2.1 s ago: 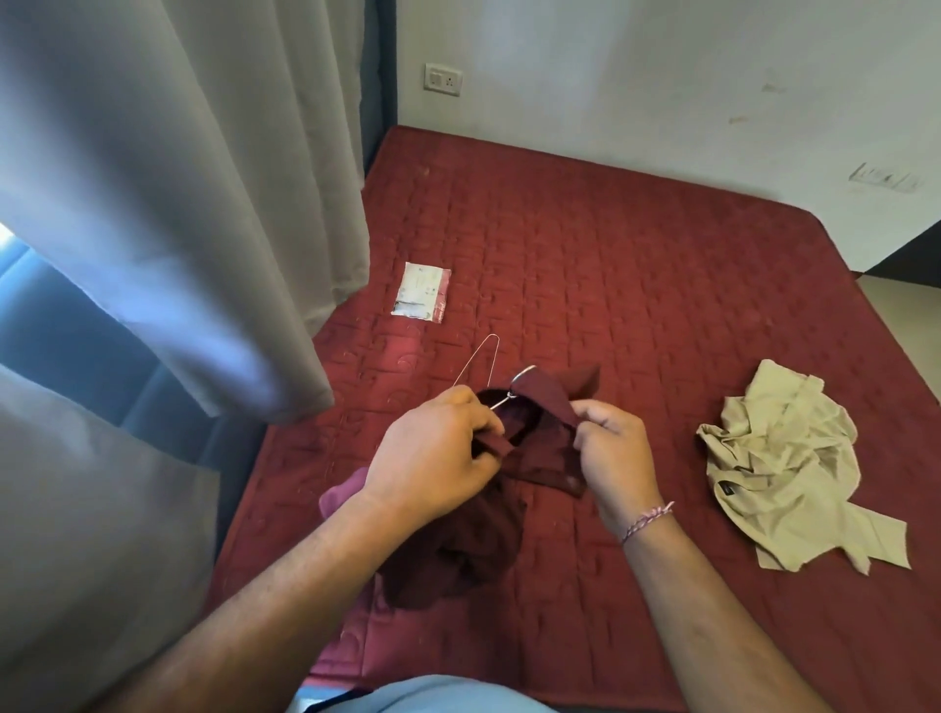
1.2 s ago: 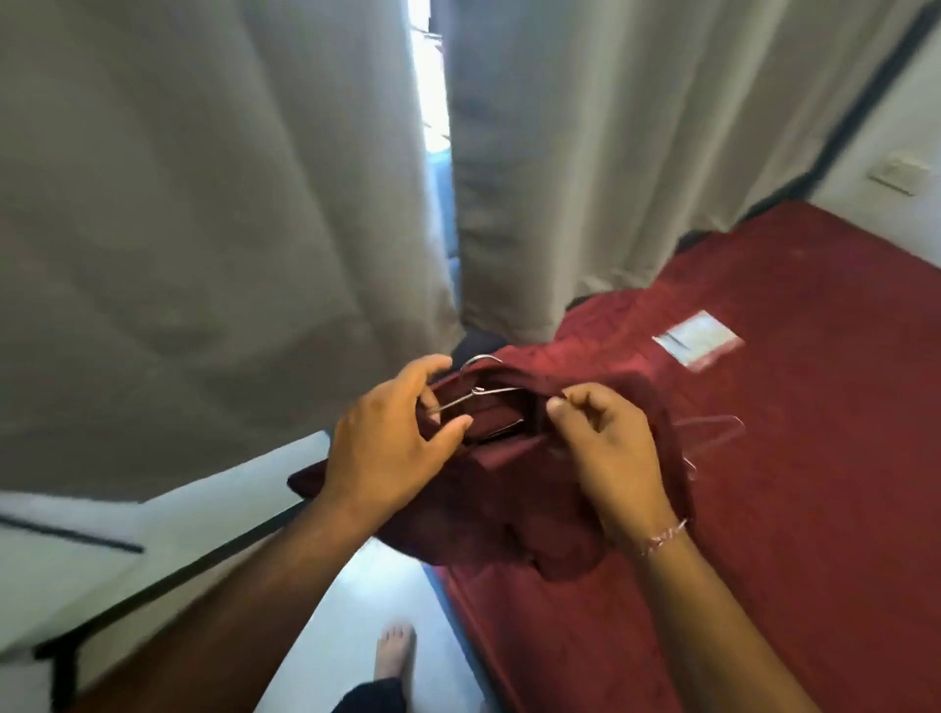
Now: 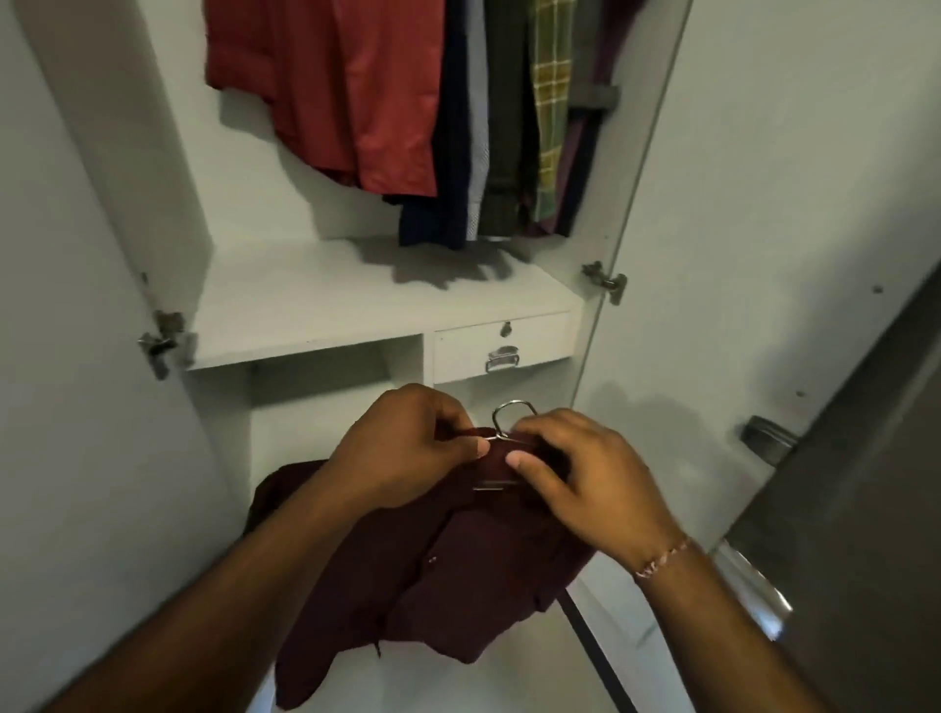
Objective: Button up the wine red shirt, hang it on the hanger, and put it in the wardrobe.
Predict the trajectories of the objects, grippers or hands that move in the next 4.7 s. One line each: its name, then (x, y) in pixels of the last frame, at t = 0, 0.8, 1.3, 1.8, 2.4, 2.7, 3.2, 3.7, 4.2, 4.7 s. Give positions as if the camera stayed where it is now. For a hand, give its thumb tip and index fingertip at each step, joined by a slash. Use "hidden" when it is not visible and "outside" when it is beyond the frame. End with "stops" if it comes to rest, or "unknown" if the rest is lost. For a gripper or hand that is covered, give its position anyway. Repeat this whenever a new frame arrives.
wine red shirt: (441, 562) (517, 511) (527, 507) (514, 509) (508, 511) (501, 514) (488, 497) (496, 474) (476, 409) outside
metal wire hanger: (501, 437) (494, 377) (499, 379) (481, 381) (468, 384) (470, 368) (476, 353) (464, 331) (447, 268) outside
left hand: (483, 437)/(475, 450) (377, 365)/(392, 370) (414, 387)/(412, 407) (444, 375)/(438, 380) (427, 377)/(415, 395) (393, 388)/(387, 411) (333, 363)/(327, 379) (371, 383)/(378, 373) (398, 295)/(387, 263) outside
right hand: (514, 449)/(512, 432) (512, 380)/(510, 373) (518, 376)/(514, 372) (497, 380)/(500, 380) (488, 382)/(486, 379) (491, 371)/(491, 367) (492, 357)/(494, 354) (481, 334)/(482, 328) (455, 272)/(459, 268) outside

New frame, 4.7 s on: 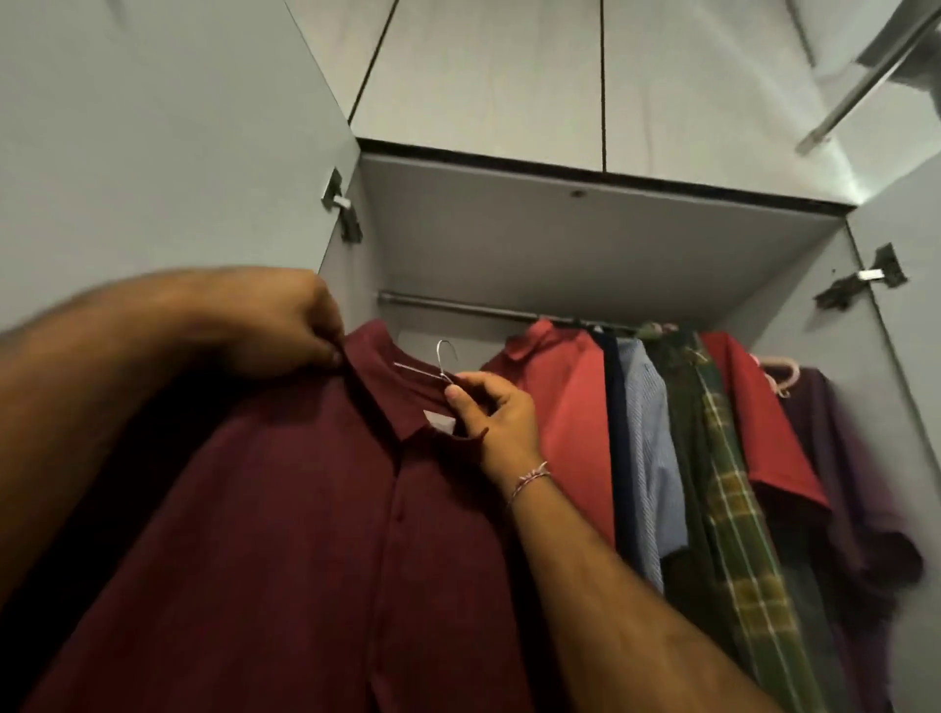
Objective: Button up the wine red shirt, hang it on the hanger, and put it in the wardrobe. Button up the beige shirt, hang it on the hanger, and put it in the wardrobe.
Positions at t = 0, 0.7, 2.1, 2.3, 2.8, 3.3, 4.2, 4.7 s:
wine red shirt: (346, 544) (461, 487) hidden hidden hidden hidden hidden hidden
left hand: (335, 364)/(330, 376) (492, 342)/(487, 336) unknown
right hand: (451, 400)/(450, 392) (512, 451)/(522, 432) unknown

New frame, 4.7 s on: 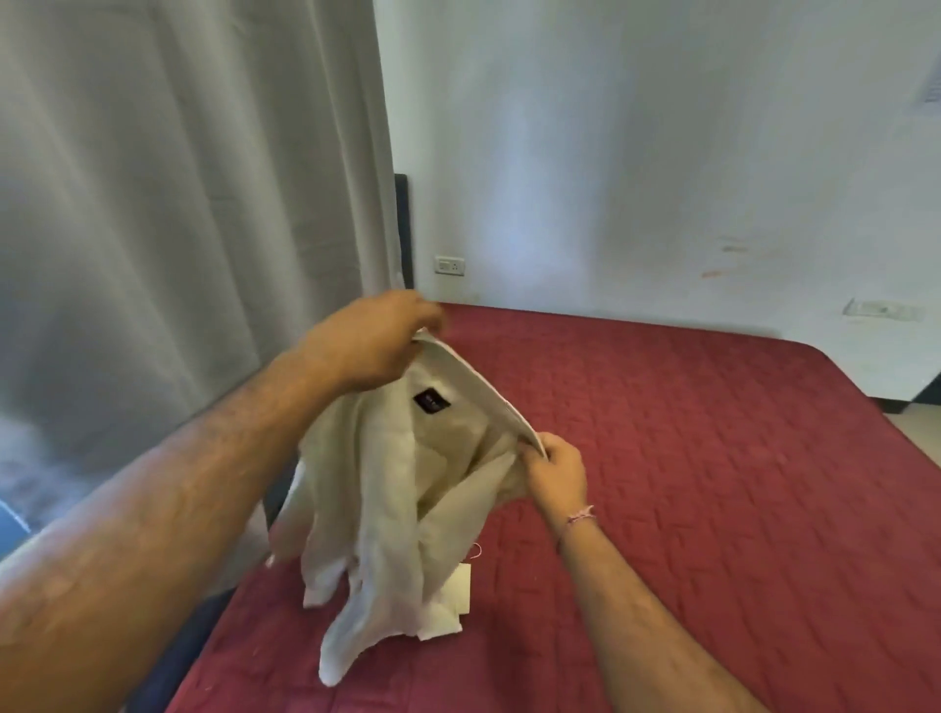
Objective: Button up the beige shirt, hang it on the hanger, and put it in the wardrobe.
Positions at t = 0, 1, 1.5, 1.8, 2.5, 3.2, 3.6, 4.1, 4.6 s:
beige shirt: (404, 485) (561, 574) (548, 538) (526, 579) (488, 631) (447, 654) (454, 642) (475, 636) (488, 678)
left hand: (410, 344)/(436, 337) (555, 497)/(561, 498) (413, 436)/(431, 437) (468, 460)/(485, 447) (454, 546)/(460, 519) (396, 546)/(402, 557) (388, 503)/(393, 505) (465, 566)/(480, 560) (479, 560)/(481, 558)
right hand: (520, 448)/(516, 461) (659, 434)/(659, 444) (725, 392)/(746, 417) (655, 470)/(649, 489) (465, 538)/(461, 520) (445, 547)/(449, 550) (512, 561)/(506, 562) (490, 568)/(484, 567) (494, 563)/(494, 552)

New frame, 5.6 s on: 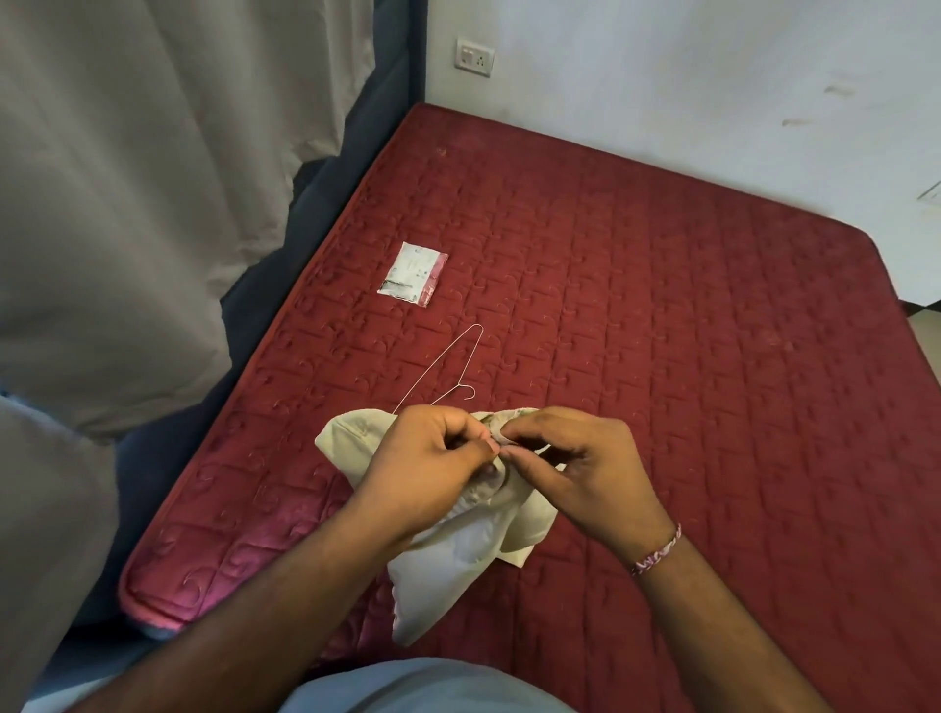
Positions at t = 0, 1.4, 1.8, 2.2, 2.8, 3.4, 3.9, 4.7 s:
beige shirt: (463, 529) (465, 514) (474, 510) (474, 503) (469, 519) (458, 533) (461, 529) (434, 517)
left hand: (492, 444)/(499, 459) (486, 440)/(471, 456) (490, 447)/(494, 442) (491, 430)/(510, 432) (490, 430)/(504, 442) (497, 431)/(510, 417) (486, 403)/(501, 402) (402, 412)/(416, 396)
right hand: (505, 447)/(502, 435) (486, 440)/(484, 435) (497, 444)/(502, 427) (502, 447)/(504, 432) (503, 431)/(505, 424) (520, 429)/(511, 421) (501, 426)/(504, 420) (557, 454)/(562, 462)

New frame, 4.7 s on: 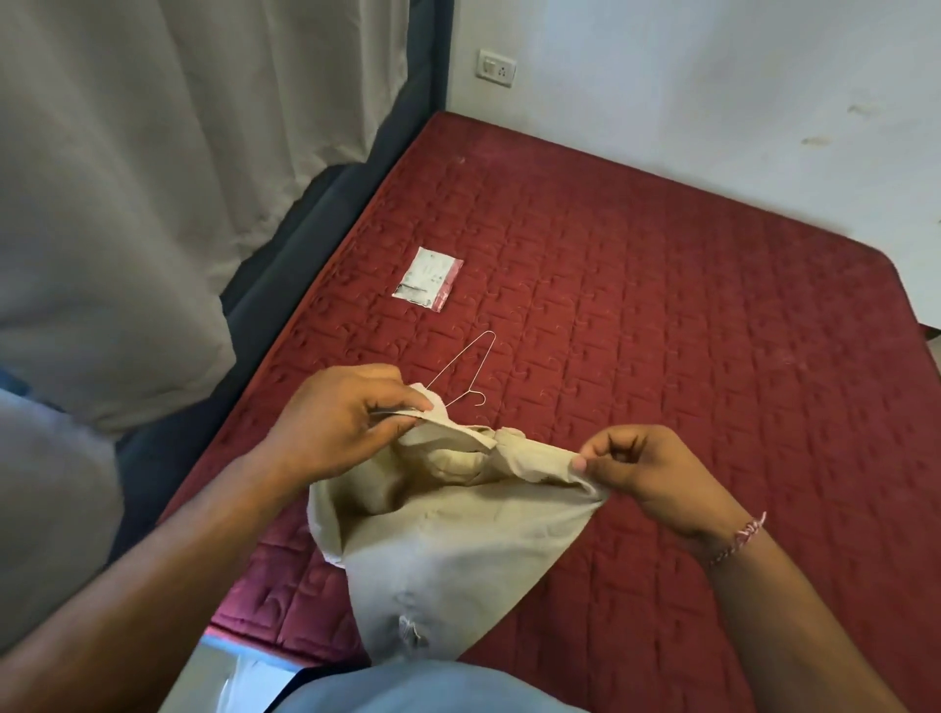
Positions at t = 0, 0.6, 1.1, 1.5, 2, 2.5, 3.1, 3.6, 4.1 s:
beige shirt: (448, 522) (476, 552) (461, 545) (461, 545) (443, 530) (453, 510) (501, 537) stops
left hand: (421, 415)/(434, 400) (527, 429)/(515, 417) (543, 450)/(530, 418) (547, 438)/(519, 434) (464, 438)/(481, 426) (399, 372)/(421, 348) (523, 425)/(528, 418) (542, 449)/(542, 444) (538, 439)/(537, 429)
right hand: (572, 464)/(577, 473) (561, 446)/(542, 435) (543, 450)/(541, 439) (554, 429)/(544, 424) (547, 430)/(547, 444) (582, 457)/(584, 462) (578, 429)/(557, 435) (564, 449)/(564, 439) (566, 439)/(567, 438)

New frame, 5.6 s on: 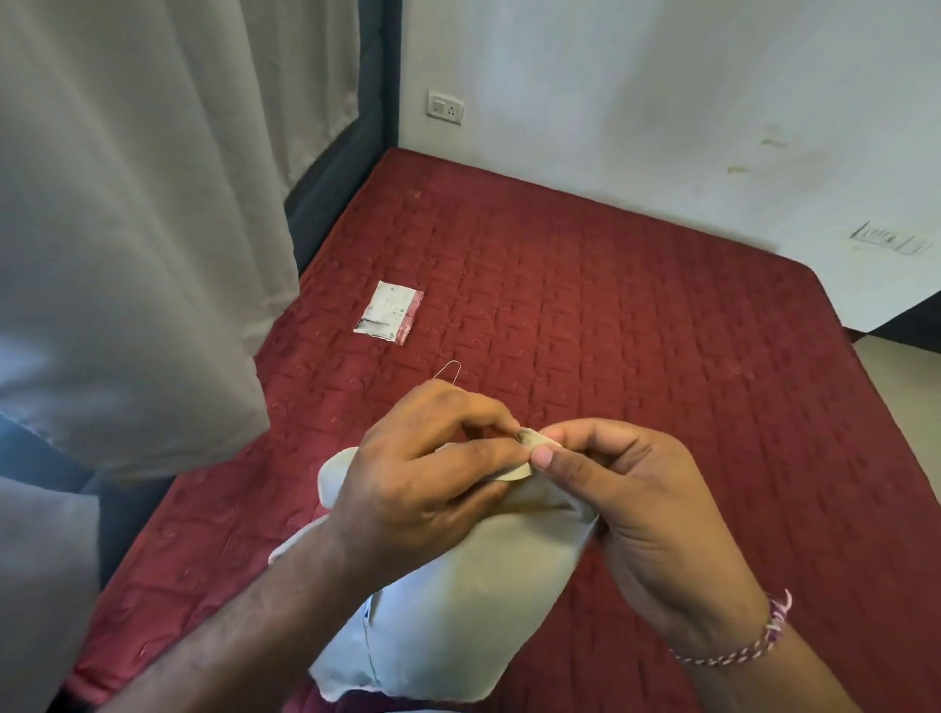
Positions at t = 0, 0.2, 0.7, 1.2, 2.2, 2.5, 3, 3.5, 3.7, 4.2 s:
beige shirt: (463, 581) (458, 584) (464, 579) (451, 570) (498, 569) (494, 575) (482, 573) (452, 575) (451, 577) (455, 541)
left hand: (516, 445)/(516, 437) (510, 452)/(514, 444) (515, 457)/(521, 440) (424, 442)/(449, 431) (504, 457)/(503, 449) (501, 466)/(503, 456) (514, 489)/(511, 439) (487, 457)/(484, 451) (493, 458)/(486, 456) (393, 445)/(414, 428)
right hand: (538, 456)/(531, 454) (530, 455)/(532, 451) (542, 460)/(540, 452) (540, 469)/(556, 475) (536, 468)/(527, 468) (531, 477)/(520, 472) (514, 483)/(513, 482) (506, 471)/(512, 464) (508, 468)/(525, 473) (552, 486)/(560, 497)

